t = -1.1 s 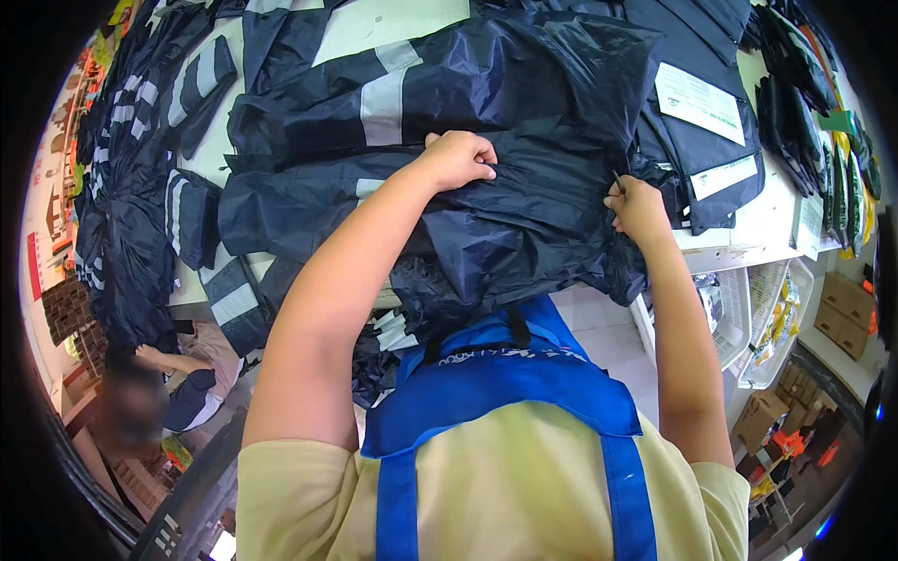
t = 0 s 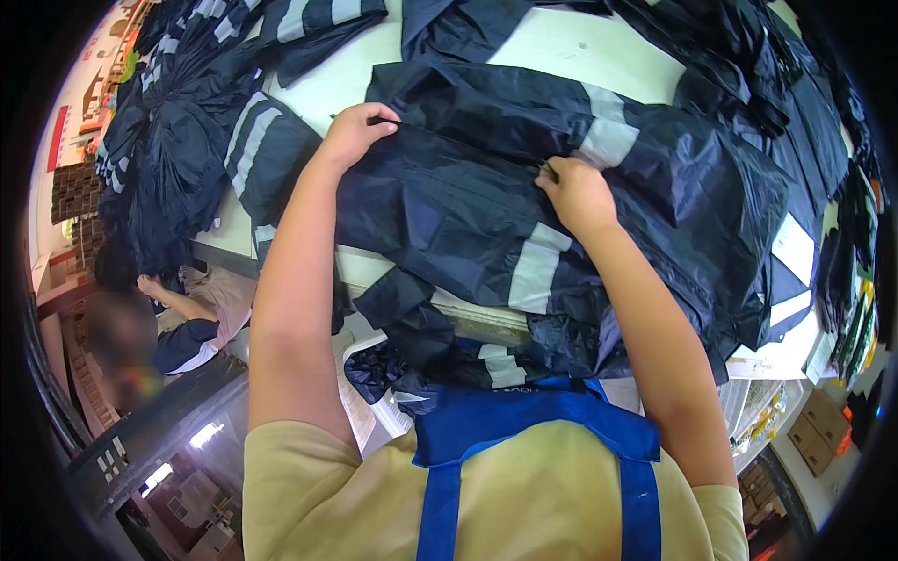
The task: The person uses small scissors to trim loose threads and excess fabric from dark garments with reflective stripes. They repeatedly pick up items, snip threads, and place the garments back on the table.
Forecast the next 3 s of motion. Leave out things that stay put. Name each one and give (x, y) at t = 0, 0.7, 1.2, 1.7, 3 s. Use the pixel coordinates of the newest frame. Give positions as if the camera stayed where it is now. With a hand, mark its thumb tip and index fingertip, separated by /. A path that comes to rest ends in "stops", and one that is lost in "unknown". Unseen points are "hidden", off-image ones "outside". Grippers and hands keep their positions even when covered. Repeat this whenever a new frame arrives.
navy jacket with reflective stripe: (568, 203) (559, 197) (556, 197) (540, 206) (570, 199)
left hand: (394, 132)/(393, 125) (378, 146)/(391, 139) (367, 168)/(390, 148) (383, 149)/(382, 142) (335, 234)/(355, 216)
right hand: (543, 179)/(551, 173) (542, 193)/(552, 188) (541, 185)/(555, 185) (545, 185)/(561, 180) (796, 225)/(796, 230)

